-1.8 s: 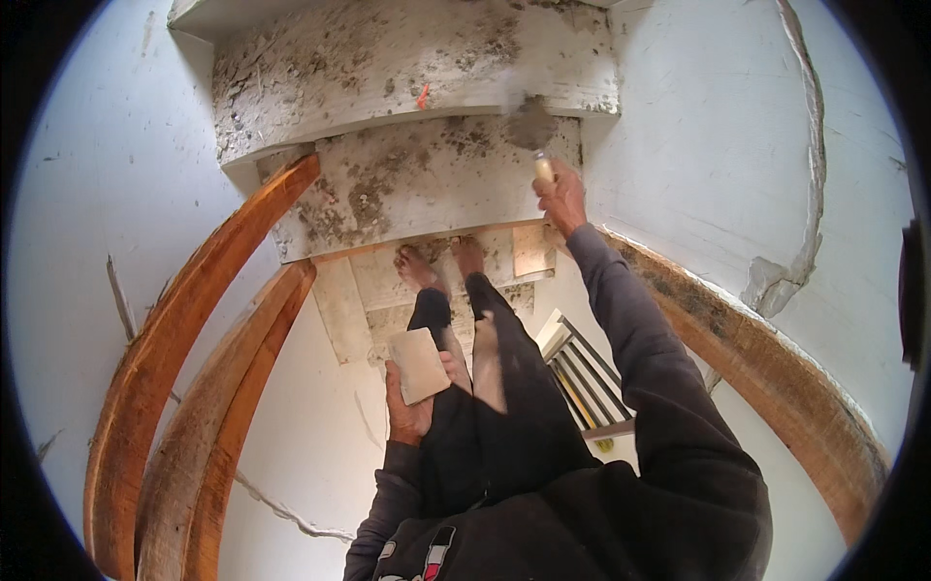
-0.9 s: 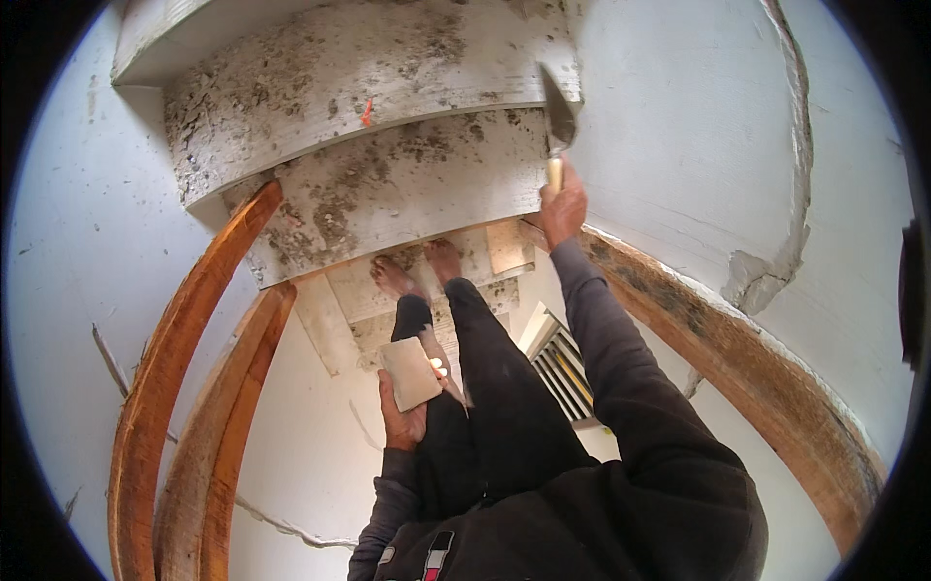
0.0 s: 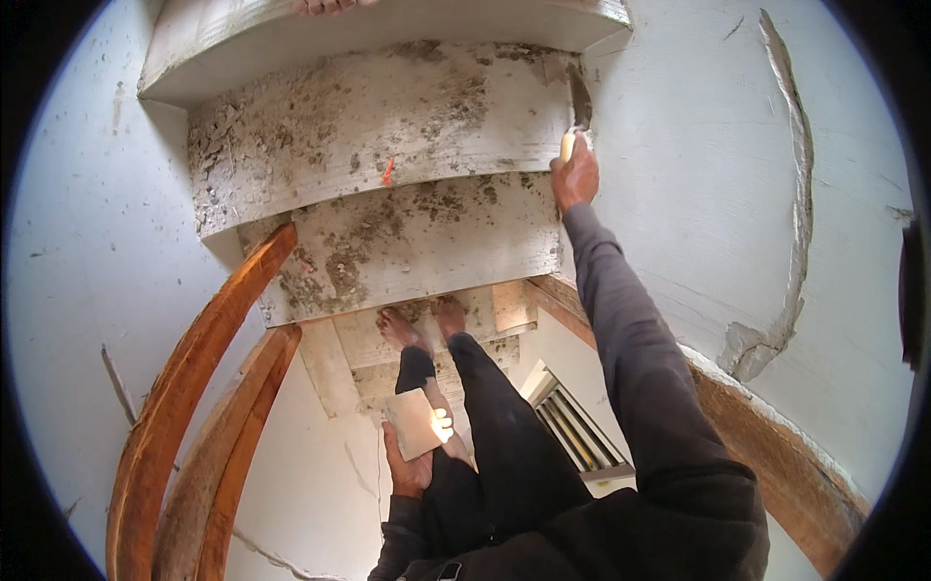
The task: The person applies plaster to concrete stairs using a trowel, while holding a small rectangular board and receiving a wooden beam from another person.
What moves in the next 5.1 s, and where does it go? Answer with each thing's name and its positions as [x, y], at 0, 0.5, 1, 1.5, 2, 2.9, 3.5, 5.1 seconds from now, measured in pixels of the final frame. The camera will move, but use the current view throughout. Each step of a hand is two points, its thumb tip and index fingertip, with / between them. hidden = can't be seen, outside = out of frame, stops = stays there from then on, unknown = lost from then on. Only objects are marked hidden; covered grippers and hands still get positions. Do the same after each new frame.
pointed trowel with pale handle: [577, 116] [525, 101] [447, 156] [512, 129] [515, 164] [467, 102] [466, 79] [474, 109]
left hand: [377, 425]/[407, 407] [378, 425]/[417, 404] [378, 429]/[422, 403] [383, 432]/[425, 406] [380, 434]/[423, 407] [378, 435]/[418, 406] [382, 435]/[423, 404] [386, 434]/[426, 405]
right hand: [558, 158]/[576, 133] [529, 154]/[532, 115] [489, 210]/[472, 171] [522, 193]/[519, 152] [522, 231]/[521, 189] [498, 154]/[485, 116] [494, 136]/[481, 99] [488, 172]/[484, 132]

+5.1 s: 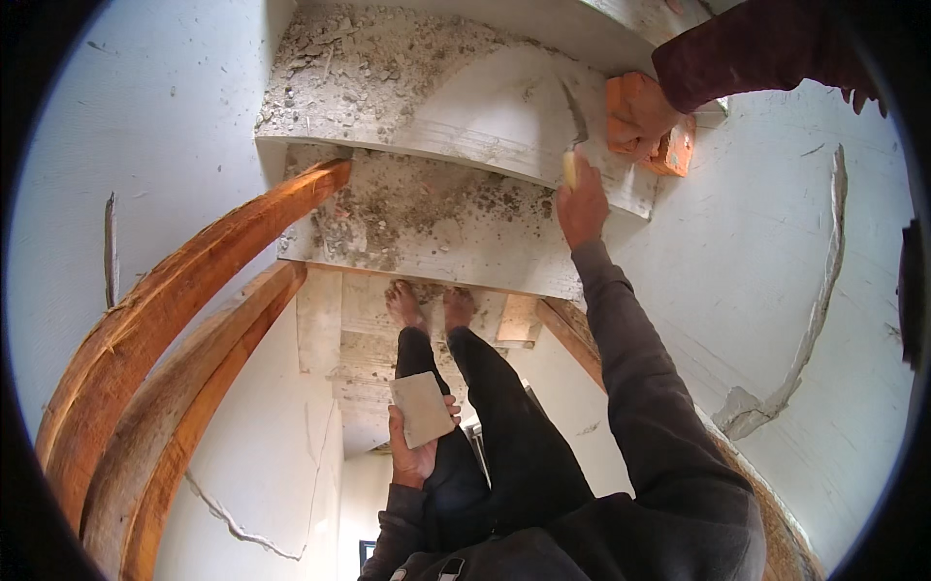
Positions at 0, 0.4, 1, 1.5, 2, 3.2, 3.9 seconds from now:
pointed trowel with pale handle: [576, 126] [572, 121] [556, 101] [556, 87] [501, 68] [489, 76] [443, 165]
right hand: [565, 187]/[577, 150] [565, 162]/[573, 125] [567, 161]/[566, 120] [574, 149]/[566, 110] [537, 124]/[522, 84] [533, 132]/[505, 97] [512, 198]/[476, 167]

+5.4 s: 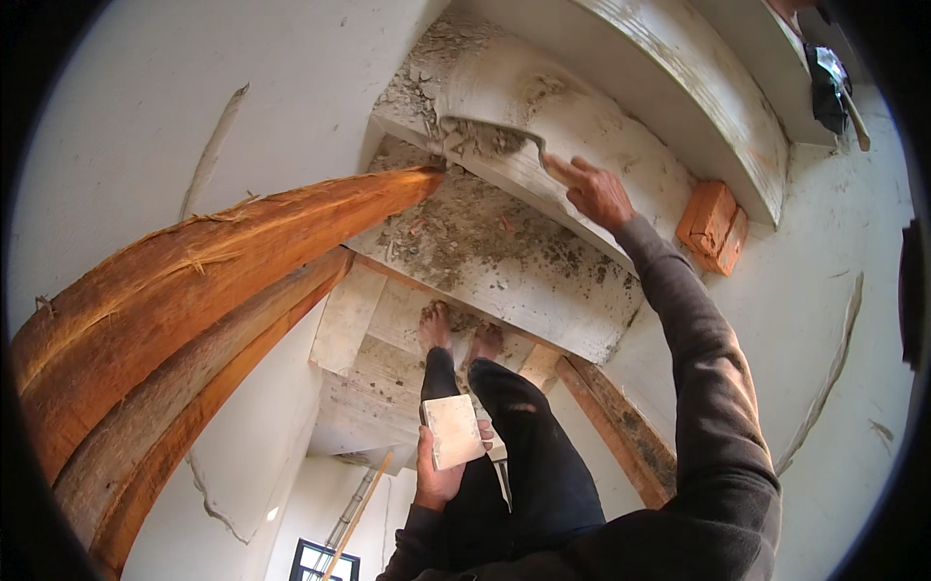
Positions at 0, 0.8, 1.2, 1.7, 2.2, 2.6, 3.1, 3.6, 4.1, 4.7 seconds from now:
pointed trowel with pale handle: [518, 139] [551, 149] [557, 96] [505, 35] [468, 109] [502, 33] [461, 103] [535, 53] [532, 65] [485, 108]
right hand: [577, 189]/[548, 157] [598, 204]/[576, 169] [582, 161]/[571, 120] [528, 84]/[516, 55] [539, 148]/[502, 120] [526, 74]/[516, 50] [517, 142]/[489, 115] [565, 106]/[551, 75] [558, 122]/[540, 87] [534, 170]/[512, 132]

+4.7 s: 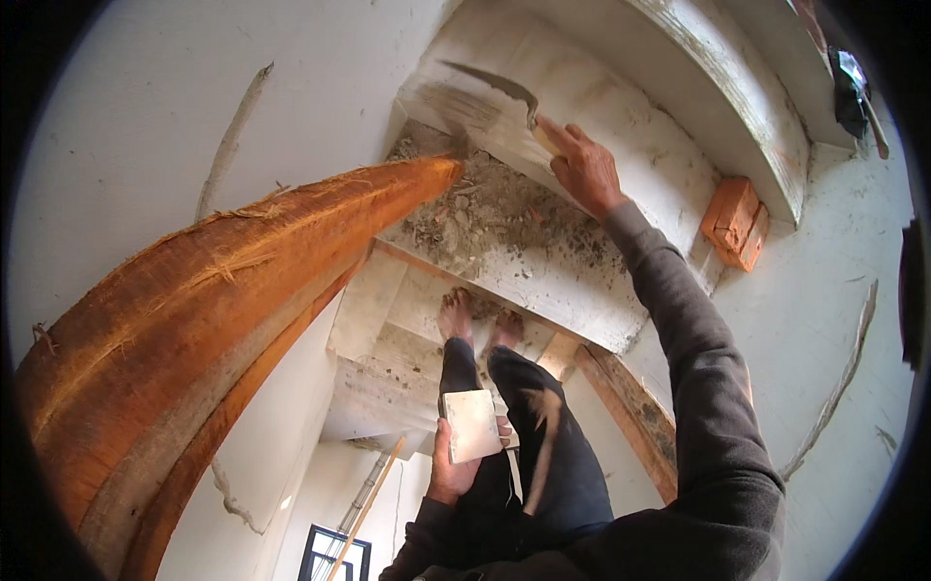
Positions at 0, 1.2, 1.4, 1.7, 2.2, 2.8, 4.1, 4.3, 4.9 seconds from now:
pointed trowel with pale handle: [512, 94] [566, 178] [653, 139] [626, 168] [677, 127] [616, 180] [573, 287] [576, 309] [601, 268]
small rectangular plastering board: [471, 424] [471, 425] [471, 428] [470, 427] [467, 430] [466, 428] [381, 509] [381, 508] [428, 433]
left hand: [434, 419]/[484, 405] [434, 420]/[484, 407] [436, 421]/[482, 410] [436, 420]/[483, 411] [433, 422]/[481, 410] [430, 418]/[480, 405] [363, 507]/[387, 497] [361, 506]/[382, 495] [397, 424]/[439, 415]
right hand: [562, 159]/[540, 120] [605, 232]/[594, 197] [655, 203]/[661, 166] [643, 229]/[642, 192] [693, 186]/[692, 151] [661, 234]/[656, 202] [591, 345]/[596, 329] [588, 362]/[594, 346] [592, 313]/[603, 291]

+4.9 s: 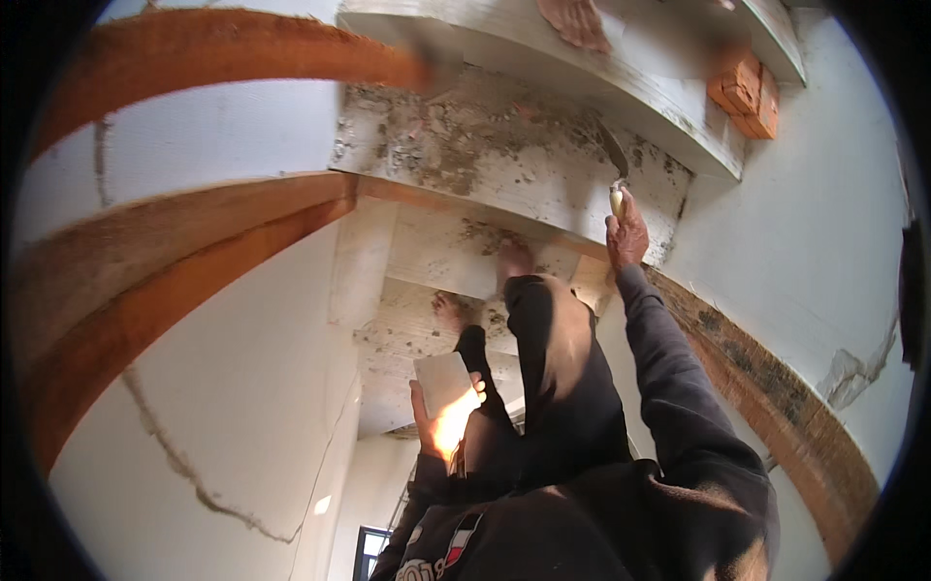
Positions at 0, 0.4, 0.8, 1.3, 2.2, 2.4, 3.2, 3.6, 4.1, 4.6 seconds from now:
pointed trowel with pale handle: [615, 163] [679, 204] [628, 185] [604, 172] [542, 154] [546, 159] [527, 106] [511, 88] [514, 77] [519, 127]
small rectangular plastering board: [447, 386] [445, 409] [443, 410] [448, 421] stops
left hand: [408, 380]/[458, 364] [414, 402]/[458, 393] [415, 402]/[459, 395] [420, 414]/[458, 406] [425, 416]/[464, 408] [427, 417]/[465, 408] [425, 421]/[465, 410] [428, 419]/[471, 409] [430, 418]/[471, 407] [423, 418]/[463, 405]
right hand: [616, 216]/[623, 189] [653, 229]/[661, 228] [623, 232]/[639, 214] [599, 223]/[613, 197] [569, 207]/[562, 175] [568, 206]/[560, 175] [549, 150]/[542, 121] [538, 128]/[528, 98] [551, 129]/[540, 99] [562, 170]/[545, 137]

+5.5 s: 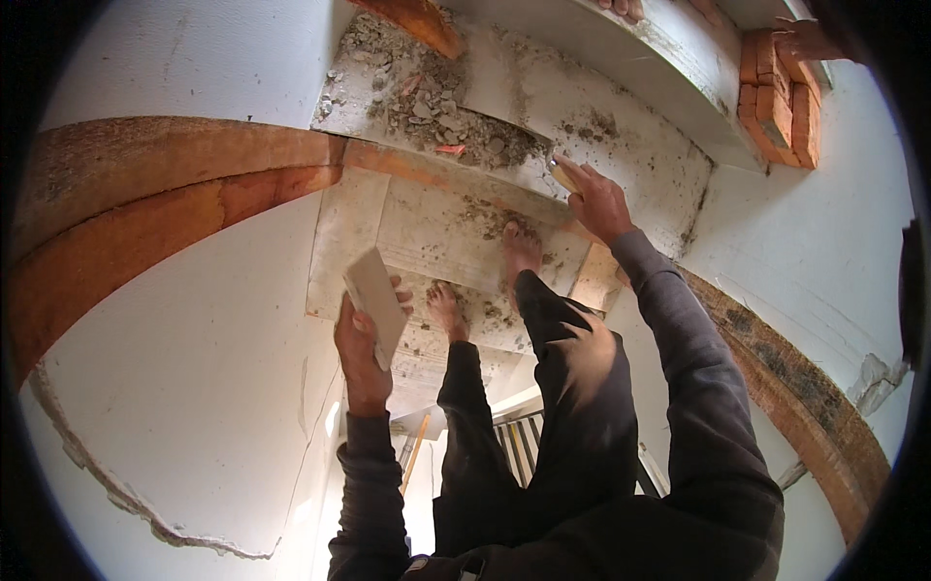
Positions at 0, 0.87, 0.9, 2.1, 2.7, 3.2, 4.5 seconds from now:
pointed trowel with pale handle: [529, 138] [573, 86] [574, 89] [543, 181] [688, 251] [686, 241] [627, 146]
small rectangular plastering board: [375, 302] [397, 389] [398, 387] [228, 92] [290, 215] [366, 333] [370, 376]
left hand: [352, 315]/[377, 276] [373, 394]/[396, 372] [368, 392]/[394, 364] [170, 133]/[184, 97] [244, 232]/[257, 196] [338, 335]/[344, 309] [350, 375]/[351, 359]
right hand: [580, 192]/[562, 152] [602, 147]/[591, 107] [602, 150]/[592, 111] [570, 253]/[574, 213] [645, 278]/[672, 269] [647, 265]/[670, 254] [636, 206]/[640, 171]

